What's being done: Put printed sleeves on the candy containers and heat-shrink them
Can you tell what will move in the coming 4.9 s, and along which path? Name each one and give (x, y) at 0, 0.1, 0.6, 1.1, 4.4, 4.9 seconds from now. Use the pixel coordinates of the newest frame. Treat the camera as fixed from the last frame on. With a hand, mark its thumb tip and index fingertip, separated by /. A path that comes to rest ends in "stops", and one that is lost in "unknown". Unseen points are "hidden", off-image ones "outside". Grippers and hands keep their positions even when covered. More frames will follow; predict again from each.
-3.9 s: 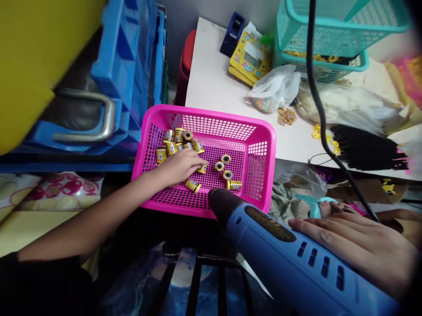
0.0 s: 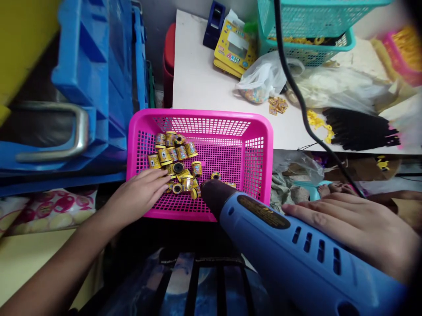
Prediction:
blue heat gun: (290, 250) (287, 254) (292, 261) (326, 248) hidden hidden
left hand: (169, 187)/(173, 179) (167, 185)/(170, 177) (165, 180)/(169, 171) (214, 173)/(214, 174) (185, 179)/(188, 164) (182, 192)/(184, 183)
right hand: (319, 246)/(283, 212) (318, 250)/(277, 217) (328, 256)/(288, 219) (360, 251)/(332, 212) unknown

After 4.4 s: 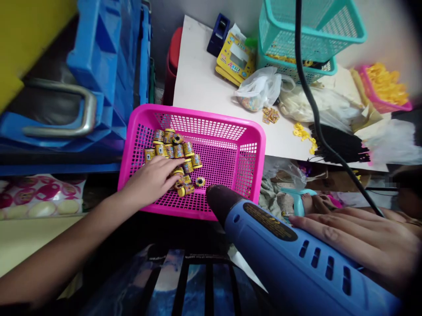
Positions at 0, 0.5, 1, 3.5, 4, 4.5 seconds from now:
blue heat gun: hidden hidden (283, 238) hidden hidden (261, 267)
pink plastic basket: (194, 163) (194, 163) (194, 163) (195, 181) (195, 173) (198, 173)
pile of yellow candy containers: (175, 160) (175, 161) (183, 159) (185, 185) (188, 182) (192, 181)
left hand: (179, 174)/(184, 161) (175, 188)/(177, 179) (166, 158)/(169, 146) (135, 177)/(134, 177) (137, 168)/(135, 169) (145, 161)/(141, 160)

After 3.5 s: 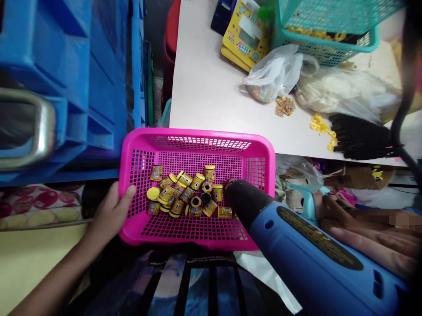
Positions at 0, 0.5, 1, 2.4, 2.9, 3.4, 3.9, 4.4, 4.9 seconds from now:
blue heat gun: hidden hidden outside hidden hidden hidden (260, 263) (339, 202) (230, 86)
pink plastic basket: (198, 189) (198, 184) (199, 189) (211, 187) (209, 183) (209, 183) (209, 182) (203, 185) (199, 191)
pile of yellow candy containers: (187, 192) (189, 193) (193, 201) (200, 192) (196, 188) (199, 184) (199, 182) (200, 187) (193, 183)
left hand: (132, 185)/(133, 182) (131, 178)/(131, 177) (137, 175)/(134, 172) (142, 182)/(140, 177) (162, 192)/(171, 189) (151, 180)/(155, 174) (138, 183)/(136, 176) (134, 181)/(131, 173) (122, 178)/(123, 173)

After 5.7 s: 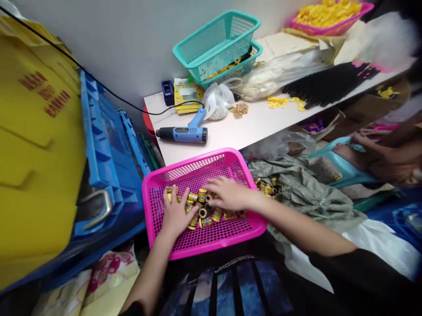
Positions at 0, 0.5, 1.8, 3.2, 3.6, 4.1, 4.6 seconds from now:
pile of yellow candy containers: (201, 207) (208, 232) (219, 238) (196, 238) (207, 243) (207, 243) (190, 238)
handful of yellow candy containers: hidden hidden hidden (208, 220) (223, 209) hidden hidden
left hand: (191, 209)/(184, 194) (196, 216)/(198, 207) (229, 223)/(220, 206) (217, 251)/(217, 241) (196, 245)/(196, 233) (254, 222)/(254, 209) (209, 256)/(206, 249)
right hand: (213, 193)/(205, 182) (219, 209)/(219, 212) (329, 179)/(316, 174) (209, 220)/(209, 213) (219, 207)/(219, 206) (304, 197)/(297, 193) (219, 244)/(215, 229)

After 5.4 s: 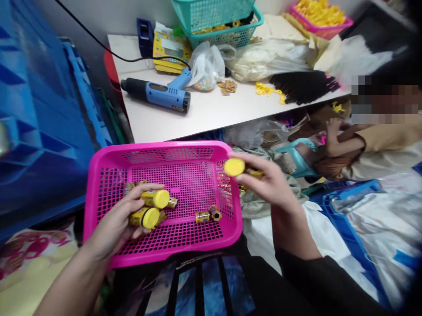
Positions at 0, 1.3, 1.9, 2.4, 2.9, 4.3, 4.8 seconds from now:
pile of yellow candy containers: (162, 206) (150, 216) (148, 223) (139, 236) stops
handful of yellow candy containers: hidden (167, 192) (203, 182) (248, 171) hidden hidden hidden
handful of yellow candy containers: hidden hidden hidden (121, 201) (265, 173) hidden hidden
handful of yellow candy containers: hidden (208, 220) (208, 220) (208, 220) (208, 220) (284, 162) hidden
left hand: (150, 197)/(160, 189) (149, 191)/(148, 183) (142, 201)/(153, 184) (106, 212)/(126, 172) (269, 193)/(275, 160) (180, 223)/(191, 216) (143, 201)/(144, 210)
right hand: (229, 178)/(225, 161) (169, 204)/(163, 201) (153, 206)/(149, 202) (238, 191)/(229, 160) (264, 178)/(267, 169) (273, 166)/(276, 158) (227, 180)/(222, 172)

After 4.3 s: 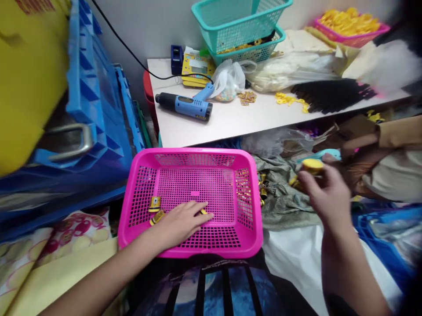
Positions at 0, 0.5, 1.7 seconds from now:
pile of yellow candy containers: (156, 211) (164, 221) (161, 201)
left hand: (198, 222)/(208, 217) (171, 196)/(170, 205) (165, 207)/(166, 197)
right hand: (295, 174)/(299, 167) (248, 184)/(242, 176) (279, 176)/(286, 168)

